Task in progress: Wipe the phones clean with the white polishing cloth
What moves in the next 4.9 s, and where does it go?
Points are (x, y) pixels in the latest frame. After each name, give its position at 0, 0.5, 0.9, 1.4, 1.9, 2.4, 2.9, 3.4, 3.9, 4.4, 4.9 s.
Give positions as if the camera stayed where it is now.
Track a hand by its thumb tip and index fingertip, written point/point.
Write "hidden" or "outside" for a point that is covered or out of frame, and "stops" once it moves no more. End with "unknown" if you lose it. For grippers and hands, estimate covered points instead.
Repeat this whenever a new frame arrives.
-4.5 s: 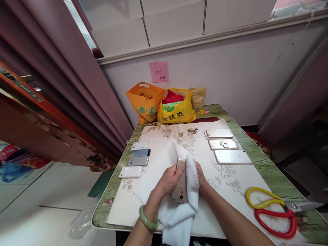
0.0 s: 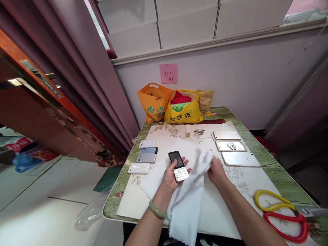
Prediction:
silver keypad phone: (178, 166) (179, 166) (180, 163) (185, 161) (182, 155) (181, 161) (180, 163) (181, 164) (182, 157) (183, 156) (183, 160)
white polishing cloth: (189, 200) (202, 205) (200, 202) (203, 196) (194, 195) (189, 196) (190, 196) (189, 194) (188, 194) (189, 194) (191, 192)
left hand: (177, 160)/(180, 157) (170, 156)/(181, 156) (173, 154)/(182, 153) (178, 152)/(189, 152) (176, 153)/(187, 156) (177, 153)/(185, 152) (178, 155)/(185, 153) (178, 155)/(186, 153) (180, 154)/(188, 157) (179, 153)/(189, 156) (179, 150)/(188, 151)
right hand: (206, 153)/(204, 157) (203, 169)/(210, 158) (210, 167)/(210, 168) (210, 155)/(212, 160) (188, 177)/(182, 169) (186, 178)/(184, 163) (185, 169)/(182, 155) (186, 164)/(181, 155) (181, 176)/(176, 163) (183, 184)/(179, 167) (190, 163)/(186, 156)

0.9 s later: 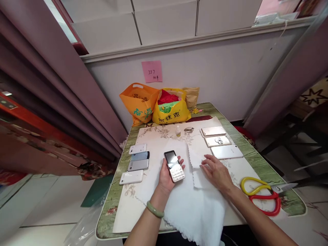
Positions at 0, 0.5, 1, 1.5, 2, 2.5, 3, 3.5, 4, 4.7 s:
silver keypad phone: (174, 166) (179, 164) (176, 158) (176, 164) (174, 167) (175, 167) (176, 160) (177, 159) (178, 163) (174, 151)
white polishing cloth: (198, 202) (200, 197) (192, 198) (187, 199) (188, 198) (187, 197) (186, 197) (187, 197) (188, 195) (185, 191)
left hand: (167, 159)/(175, 156) (172, 156)/(182, 154) (170, 157)/(180, 158) (171, 156)/(179, 155) (171, 158)/(178, 155) (172, 158)/(180, 155) (173, 158)/(182, 159) (173, 156)/(183, 158) (173, 154)/(181, 153) (169, 149)/(178, 151)
right hand: (203, 166)/(203, 167) (203, 155)/(205, 160) (185, 181)/(177, 173) (183, 181)/(179, 166) (180, 172)/(176, 159) (181, 167)/(175, 158) (177, 180)/(171, 168) (180, 187)/(174, 172) (184, 166)/(179, 159) (174, 170)/(168, 159)

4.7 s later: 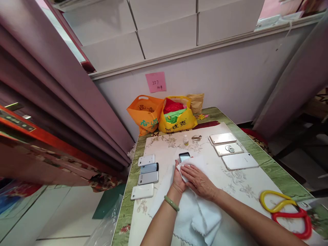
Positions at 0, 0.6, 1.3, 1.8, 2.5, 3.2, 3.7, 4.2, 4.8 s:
silver keypad phone: (185, 162) (186, 166) (184, 166) (186, 166) (186, 169) (186, 165) (188, 171) stops
white polishing cloth: (201, 208) (201, 211) (198, 206) (202, 216) (200, 213) (199, 209) (201, 216) (197, 207) (201, 218)
right hand: (187, 184)/(180, 172) (185, 180)/(186, 164) (181, 170)/(184, 154) (184, 201)/(183, 177) (184, 175)/(187, 158) (179, 177)/(181, 161) (186, 186)/(187, 168) (178, 172)/(180, 159) (189, 191)/(189, 171)

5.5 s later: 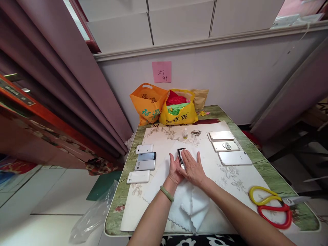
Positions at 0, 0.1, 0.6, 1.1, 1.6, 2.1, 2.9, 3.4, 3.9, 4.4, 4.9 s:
white polishing cloth: (192, 198) (192, 201) (191, 198) (193, 201) (193, 200) (193, 203) (192, 199) (194, 205) (193, 199) (193, 204) (193, 204)
right hand: (179, 166)/(181, 152) (180, 171)/(182, 156) (174, 175)/(177, 157) (180, 173)/(183, 156) (176, 177)/(177, 159) (182, 177)/(184, 159) (181, 169)/(183, 154) (181, 186)/(179, 167) (183, 171)/(184, 156) (182, 184)/(182, 164) (182, 180)/(183, 161)

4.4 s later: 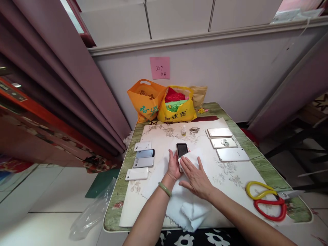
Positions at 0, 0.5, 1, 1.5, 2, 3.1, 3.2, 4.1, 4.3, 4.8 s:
silver keypad phone: (182, 156) (182, 158) (184, 158) (184, 159) (182, 150) (181, 152) (182, 149) (181, 149) (182, 152) (183, 159)
white polishing cloth: (192, 200) (191, 199) (193, 198) (196, 193) (193, 190) (190, 199) (190, 196) (190, 197) (187, 189) (190, 199)
right hand: (181, 180)/(180, 161) (181, 177)/(181, 158) (196, 180)/(190, 173) (206, 156)/(205, 157) (190, 166)/(185, 158) (174, 188)/(177, 163) (172, 181)/(174, 159) (173, 182)/(175, 160) (171, 164)/(174, 149) (180, 179)/(184, 159)

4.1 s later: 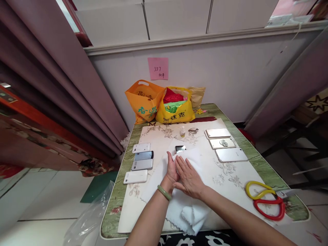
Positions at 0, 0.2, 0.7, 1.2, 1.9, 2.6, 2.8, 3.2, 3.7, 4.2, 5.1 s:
silver keypad phone: (181, 150) (181, 153) (182, 160) (182, 161) (182, 161) (182, 158) (184, 157) (184, 168) stops
white polishing cloth: (191, 200) (188, 192) (191, 201) (187, 190) (191, 198) (191, 199) (192, 201) (190, 199) (189, 200) (190, 200) (187, 194)
right hand: (173, 185)/(175, 161) (171, 166)/(174, 151) (180, 181)/(184, 160) (172, 165)/(173, 150) (182, 173)/(183, 158) (186, 175)/(180, 170) (183, 167)/(180, 164) (183, 151)/(182, 151) (183, 150)/(181, 151) (181, 158)/(182, 159) (180, 143)/(181, 145)

